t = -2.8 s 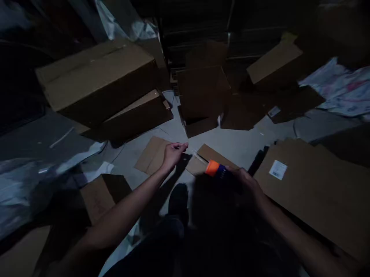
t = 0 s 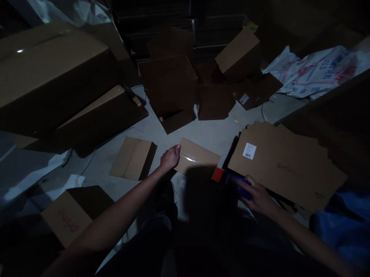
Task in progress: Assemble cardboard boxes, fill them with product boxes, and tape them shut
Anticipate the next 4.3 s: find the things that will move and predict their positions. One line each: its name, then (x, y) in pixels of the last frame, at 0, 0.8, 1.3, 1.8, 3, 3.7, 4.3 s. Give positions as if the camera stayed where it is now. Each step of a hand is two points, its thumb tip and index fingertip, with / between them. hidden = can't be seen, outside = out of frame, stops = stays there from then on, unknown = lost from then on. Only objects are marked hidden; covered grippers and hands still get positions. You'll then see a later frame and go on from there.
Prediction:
orange and blue tape dispenser: (230, 182) (237, 188) hidden hidden hidden hidden hidden
small brown cardboard box: (195, 163) (193, 161) (196, 162) (228, 143) (207, 51) stops
small brown cardboard box: (277, 164) (277, 164) (277, 164) (277, 164) (204, 179) (190, 165) (195, 170)
left hand: (181, 145)/(180, 148) (221, 183)/(222, 170) (189, 151)/(182, 138) (195, 151)/(192, 119) (186, 152)/(179, 136) (183, 149)/(171, 138) (191, 154)/(174, 143)
right hand: (243, 194)/(233, 178) (250, 193)/(240, 180) unknown

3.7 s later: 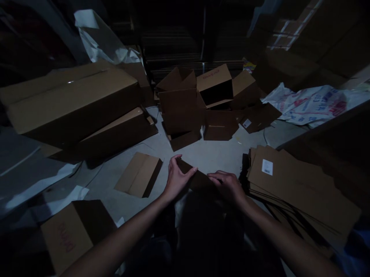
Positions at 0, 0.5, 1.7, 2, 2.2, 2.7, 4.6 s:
orange and blue tape dispenser: hidden hidden hidden hidden hidden (273, 251) (229, 198)
small brown cardboard box: (198, 185) (201, 191) (207, 183) (208, 187) (208, 188) (209, 188) (200, 184)
left hand: (192, 168)/(182, 156) (199, 173)/(183, 161) (193, 194)/(191, 190) (194, 187)/(196, 173) (199, 195)/(206, 182) (200, 194)/(208, 182) (211, 186)/(212, 185)
right hand: (212, 178)/(205, 177) (225, 190)/(221, 190) (217, 187)/(215, 181) (224, 201)/(218, 190) (261, 209)/(255, 200) (275, 257)/(283, 264) (231, 204)/(233, 191)

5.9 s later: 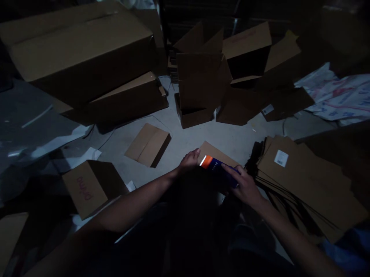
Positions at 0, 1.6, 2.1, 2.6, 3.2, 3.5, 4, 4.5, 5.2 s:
orange and blue tape dispenser: (220, 170) (256, 199) hidden hidden (254, 219) stops
small brown cardboard box: hidden (213, 165) (214, 166) (224, 161) (262, 83) stops
small brown cardboard box: (304, 177) (304, 177) (304, 177) (304, 177) (304, 177) (310, 173) (241, 160) (229, 167) (224, 156)
right hand: (233, 182)/(226, 167) (270, 204)/(257, 191) unknown

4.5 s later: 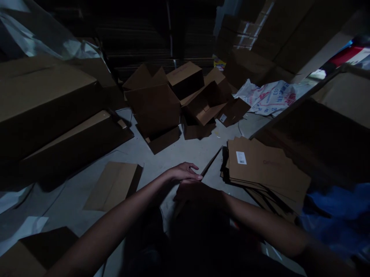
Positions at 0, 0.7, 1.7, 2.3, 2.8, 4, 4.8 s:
orange and blue tape dispenser: (241, 226) (241, 226) hidden hidden hidden (197, 201) (176, 194)
small brown cardboard box: (199, 183) (193, 174) (184, 191) (186, 191) (186, 190) (174, 187) (174, 187)
left hand: (201, 178)/(199, 170) (166, 183)/(169, 181) (182, 192)/(182, 172) (171, 199)/(187, 183) (170, 198)/(187, 185) unknown
right hand: (181, 206)/(175, 196) (214, 173)/(216, 150) (193, 205)/(192, 203) unknown

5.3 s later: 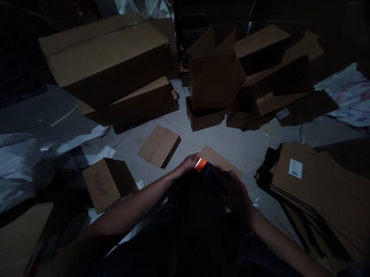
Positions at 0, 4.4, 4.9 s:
small brown cardboard box: (217, 166) (207, 124) (207, 124)
small brown cardboard box: (321, 187) (240, 163) (236, 157)
stack of flattened cardboard boxes: (318, 199) (318, 199) (329, 193)
left hand: (201, 153)/(201, 162) (233, 172)/(233, 168) (231, 170)/(226, 166)

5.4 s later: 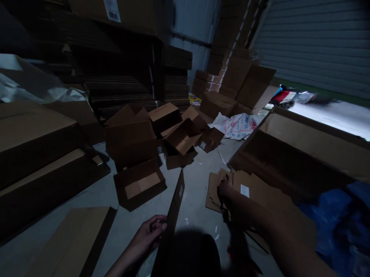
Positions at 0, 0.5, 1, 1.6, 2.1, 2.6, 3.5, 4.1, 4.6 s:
orange and blue tape dispenser: hidden hidden hidden hidden hidden (241, 261) (178, 234) (170, 236) (170, 235)
small brown cardboard box: (173, 212) (180, 212) (172, 214) (182, 218) (172, 237) (170, 229) (155, 228) (155, 228) hidden
stack of flattened cardboard boxes: (254, 203) (262, 211) stops
left hand: (168, 224)/(169, 221) (171, 228)/(171, 213) (157, 212)/(158, 192) (187, 223)/(181, 196) (161, 261)/(175, 226) (152, 249)/(172, 223) (158, 226)/(164, 234) (136, 218)/(134, 226) unknown

